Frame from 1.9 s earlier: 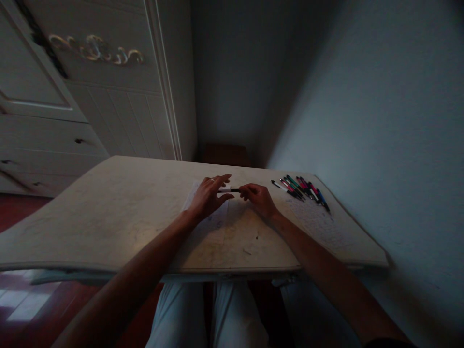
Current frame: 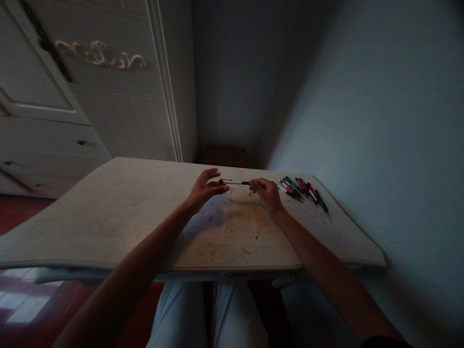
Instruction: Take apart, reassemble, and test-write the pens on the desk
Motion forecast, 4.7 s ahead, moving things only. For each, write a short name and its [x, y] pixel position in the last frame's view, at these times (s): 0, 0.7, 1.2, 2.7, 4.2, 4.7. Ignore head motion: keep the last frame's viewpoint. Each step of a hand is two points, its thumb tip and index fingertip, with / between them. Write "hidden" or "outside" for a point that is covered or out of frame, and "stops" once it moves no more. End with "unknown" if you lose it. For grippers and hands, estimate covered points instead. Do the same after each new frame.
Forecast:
white pen with black grip: [235, 183] [235, 184] [234, 185] [235, 185] [222, 181] [223, 182]
left hand: [228, 185]/[220, 175] [224, 180]/[220, 178] [226, 186]/[221, 176] [223, 179]/[222, 179] [216, 180]/[213, 177] [216, 182]/[214, 178]
right hand: [250, 181]/[249, 185] [250, 182]/[248, 185] [249, 183]/[246, 187] [249, 184]/[247, 188] [251, 192]/[249, 187] [252, 190]/[251, 189]

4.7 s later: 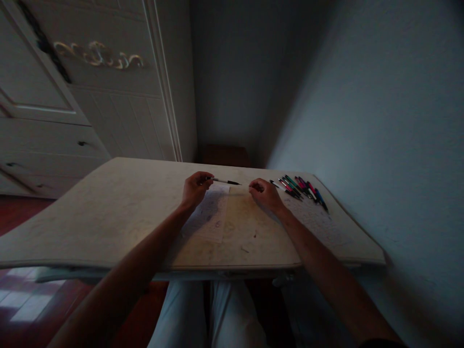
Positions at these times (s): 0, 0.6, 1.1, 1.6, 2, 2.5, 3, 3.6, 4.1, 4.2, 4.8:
white pen with black grip: [221, 181] [223, 182] [224, 182] [227, 184] [229, 184] stops
left hand: [214, 181]/[212, 177] [215, 182]/[214, 178] [215, 182]/[214, 178] [220, 184]/[217, 180] [219, 178]/[216, 175] [220, 186]/[219, 180] [221, 183]/[219, 188] stops

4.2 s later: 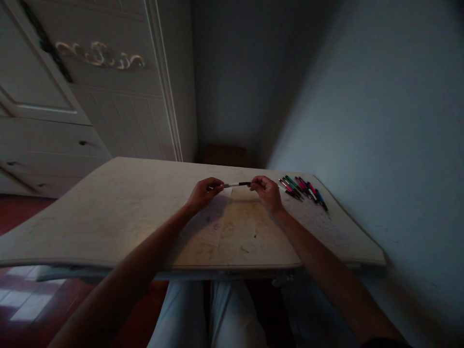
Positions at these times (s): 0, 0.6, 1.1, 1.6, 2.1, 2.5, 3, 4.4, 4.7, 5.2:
white pen with black grip: [232, 186] [231, 186] [232, 187] [212, 169] [196, 182] [194, 187] [200, 189] [208, 198] stops
left hand: [224, 187]/[223, 187] [223, 185]/[222, 189] [225, 189]/[223, 187] [201, 164]/[201, 172] [188, 158]/[194, 170] [184, 165]/[186, 172] [191, 165]/[202, 168] [206, 177]/[218, 176] stops
right hand: [251, 184]/[252, 183] [251, 184]/[251, 184] [251, 184]/[248, 185] [250, 182]/[253, 174] [241, 191]/[242, 184] [240, 192]/[240, 187] stops

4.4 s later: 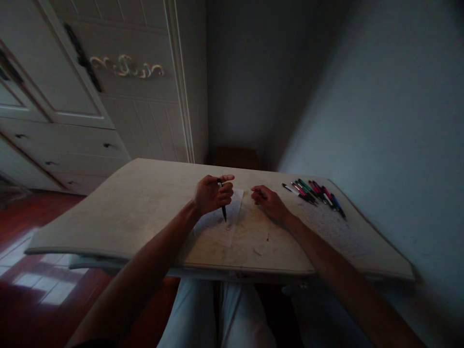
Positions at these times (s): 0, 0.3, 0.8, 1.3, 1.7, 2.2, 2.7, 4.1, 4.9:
white pen with black grip: [222, 199] [222, 198] [221, 198] [222, 199] [222, 197] [223, 197] [230, 193] [254, 192] [247, 200]
small scribbled sheet of paper: [220, 215] [220, 215] [220, 215] [220, 215] [220, 215] [220, 215] [220, 215] [239, 211] [237, 209]
left hand: [220, 178]/[232, 177] [220, 178]/[235, 176] [219, 178]/[235, 176] [218, 179]/[235, 176] [218, 175]/[233, 174] [218, 177]/[232, 173] [228, 175]/[233, 174] [227, 193]/[228, 191] [228, 192]/[224, 188]
right hand: [251, 195]/[250, 192] [252, 194]/[250, 192] [252, 195]/[250, 192] [252, 195]/[250, 192] [251, 195]/[250, 192] [251, 195]/[250, 192] [244, 197]/[241, 198] [243, 193]/[242, 195] [234, 206]/[236, 207]

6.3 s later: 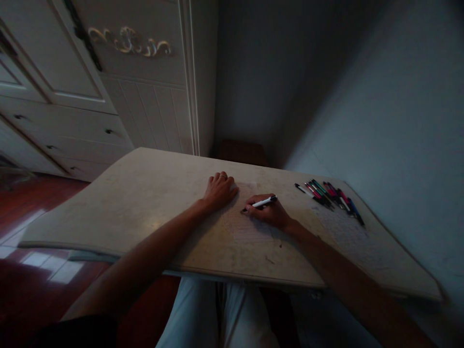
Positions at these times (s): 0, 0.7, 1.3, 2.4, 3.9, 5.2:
white pen with black grip: [259, 204] [269, 195] [272, 190] [260, 205] [259, 203] [256, 207]
right hand: [246, 208]/[246, 211] [255, 198]/[257, 204] [259, 190]/[263, 199] [247, 211]/[246, 212] [245, 210]/[245, 212] [243, 213]/[241, 214]

